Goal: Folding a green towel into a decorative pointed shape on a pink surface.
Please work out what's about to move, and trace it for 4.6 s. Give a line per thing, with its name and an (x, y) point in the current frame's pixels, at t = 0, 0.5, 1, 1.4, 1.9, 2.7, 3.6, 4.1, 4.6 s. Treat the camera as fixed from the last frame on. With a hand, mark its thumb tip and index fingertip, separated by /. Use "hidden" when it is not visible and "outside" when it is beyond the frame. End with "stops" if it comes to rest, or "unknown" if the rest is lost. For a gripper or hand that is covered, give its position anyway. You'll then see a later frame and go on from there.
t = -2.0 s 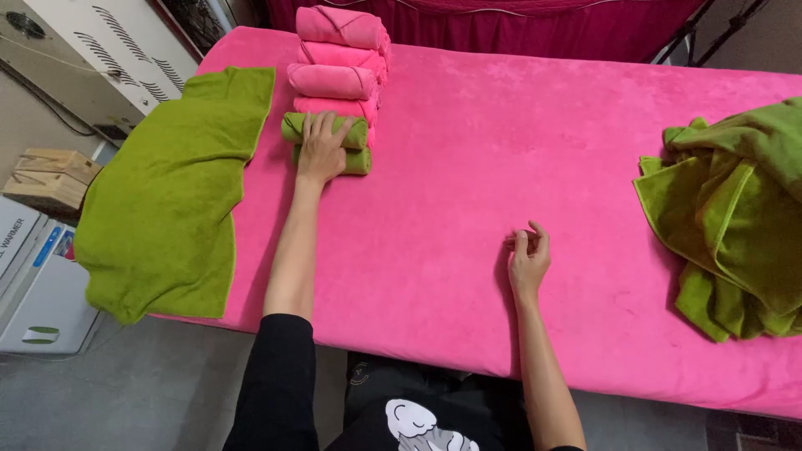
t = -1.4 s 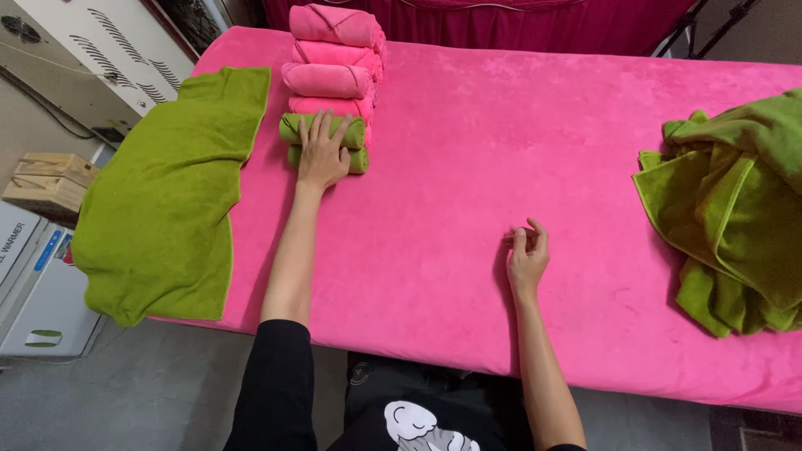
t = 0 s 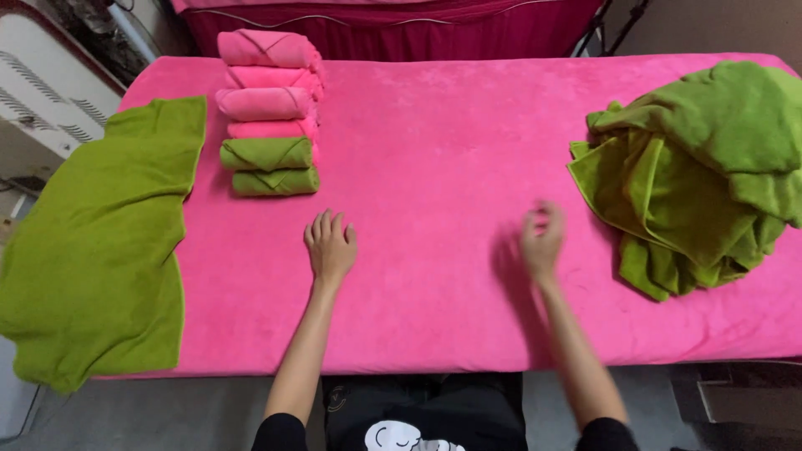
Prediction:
dark green hand towel: (733, 123) (743, 123) (575, 117) (445, 195) (443, 198) (431, 270) (420, 238) (436, 244) (477, 40)
left hand: (351, 227)/(342, 214) (351, 226)/(342, 213) (352, 224)/(343, 213) (369, 228)/(361, 218) (394, 230)/(399, 225) (424, 226)/(424, 208) (278, 182)/(292, 182) (352, 153)/(352, 168) (235, 46)/(259, 32)
right hand: (531, 215)/(537, 202) (773, 152)/(799, 154) (522, 178)/(508, 179) (422, 241)/(416, 233) (485, 182)/(485, 169) (485, 207)/(485, 196) (602, 195)/(604, 184) (518, 172)/(527, 190) (736, 88)/(715, 75)

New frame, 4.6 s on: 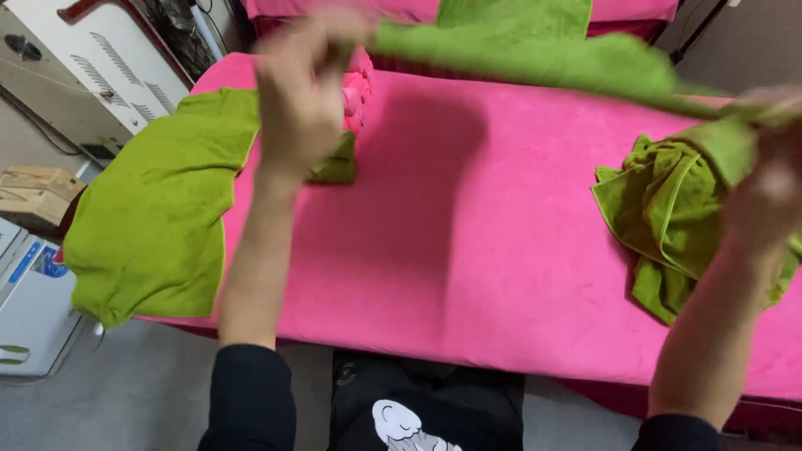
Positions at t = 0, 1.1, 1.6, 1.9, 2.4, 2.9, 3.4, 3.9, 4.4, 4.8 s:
dark green hand towel: (539, 60) (459, 257) (457, 293) (456, 282) (453, 261) (454, 259) (458, 230) (475, 210) (484, 273) (487, 294)
left hand: (346, 45)/(369, 35) (342, 359)/(348, 361) (334, 364)/(342, 366) (370, 239)/(374, 238) (397, 186)/(397, 187) (418, 191)/(416, 189) (396, 158)/(396, 153) (367, 172)/(365, 166) (346, 201)/(344, 197) (322, 234)/(324, 240)
right hand: (771, 125)/(752, 114) (591, 404)/(576, 395) (635, 424)/(627, 431) (568, 272)/(567, 271) (520, 198)/(521, 197) (504, 197)/(507, 191) (553, 172)/(556, 163) (633, 206)/(650, 192) (692, 252)/(722, 247) (718, 284)/(727, 289)

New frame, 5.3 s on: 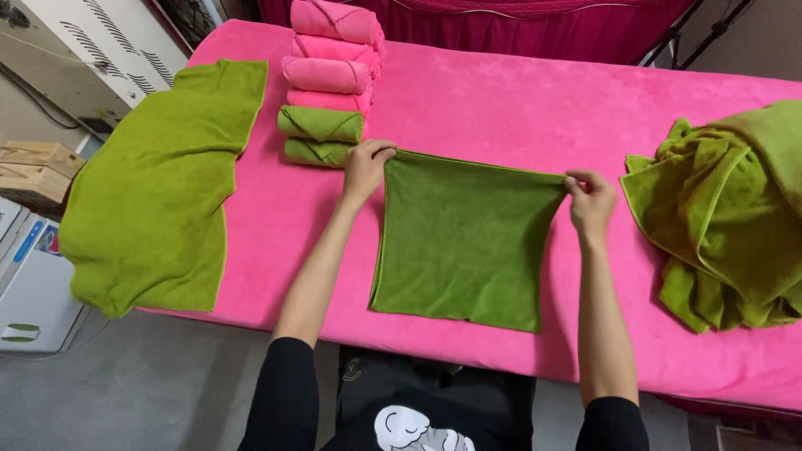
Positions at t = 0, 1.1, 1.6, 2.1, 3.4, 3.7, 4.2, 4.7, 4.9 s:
left hand: (394, 150)/(397, 147) (449, 214)/(446, 195) (447, 195)/(448, 174) (440, 191)/(438, 172) (436, 218)/(428, 198) (439, 210)/(429, 188) (441, 191)/(431, 171) (453, 192)/(455, 174) (451, 191)/(454, 174)
right hand: (567, 179)/(569, 169) (453, 213)/(454, 196) (452, 192)/(451, 174) (466, 191)/(471, 173) (469, 242)/(481, 225) (463, 231)/(475, 215) (478, 188)/(489, 172) (465, 188)/(474, 171) (452, 191)/(459, 173)

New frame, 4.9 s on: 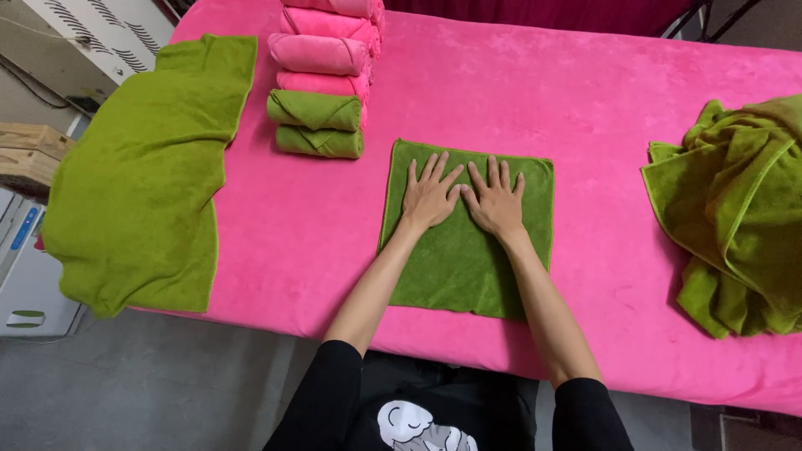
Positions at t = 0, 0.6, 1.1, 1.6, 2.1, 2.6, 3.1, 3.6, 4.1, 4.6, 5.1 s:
left hand: (459, 187)/(463, 167) (459, 185)/(459, 165) (458, 185)/(456, 164) (451, 175)/(438, 149) (451, 174)/(438, 149) (467, 204)/(464, 182) (444, 221)/(440, 197) (443, 260)/(448, 234) (389, 320)/(389, 296) (372, 302)/(368, 302) (441, 317)/(434, 309)
right hand: (461, 187)/(469, 166) (464, 184)/(472, 164) (466, 180)/(475, 163) (504, 173)/(521, 159) (503, 174)/(522, 158) (472, 206)/(481, 188) (494, 238)/(508, 217) (469, 292)/(476, 259) (530, 337)/(527, 325) (542, 324)/(543, 322) (449, 321)/(447, 318)

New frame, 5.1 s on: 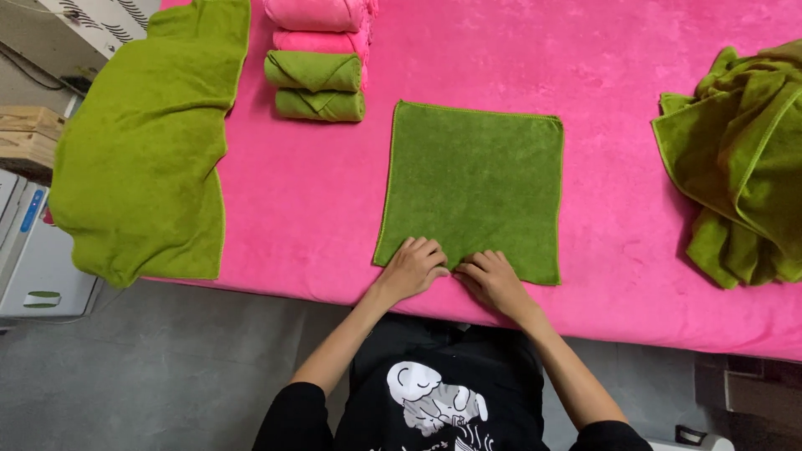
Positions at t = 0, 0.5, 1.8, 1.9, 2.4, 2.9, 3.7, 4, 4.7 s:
left hand: (451, 271)/(443, 263) (458, 275)/(453, 263) (505, 283)/(503, 278) (506, 283)/(503, 280) (465, 273)/(467, 273) (415, 267)/(415, 266) (413, 267)/(415, 268) (413, 267)/(414, 268) (457, 279)/(454, 273)
right hand: (459, 274)/(457, 271) (471, 273)/(470, 271) (518, 283)/(519, 282) (521, 283)/(523, 281) (520, 282)/(522, 281) (479, 281)/(481, 271) (503, 279)/(504, 278) (517, 281)/(521, 280) (470, 281)/(470, 273)

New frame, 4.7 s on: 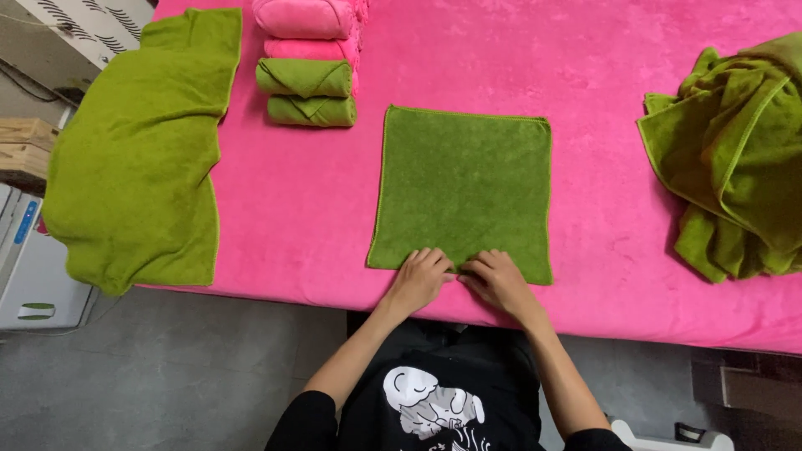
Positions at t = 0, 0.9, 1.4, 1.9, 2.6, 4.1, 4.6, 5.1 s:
left hand: (451, 277)/(448, 271) (414, 269)/(413, 269) (394, 267)/(396, 269) (384, 261)/(386, 259) (450, 214)/(438, 188) (431, 168)/(413, 144) (449, 166)/(439, 143) (479, 161)/(475, 137)
right hand: (463, 278)/(463, 270) (495, 278)/(492, 279) (514, 278)/(511, 279) (521, 275)/(522, 274) (476, 217)/(483, 195) (488, 170)/(504, 151) (486, 166)/(501, 146) (483, 151)/(491, 131)

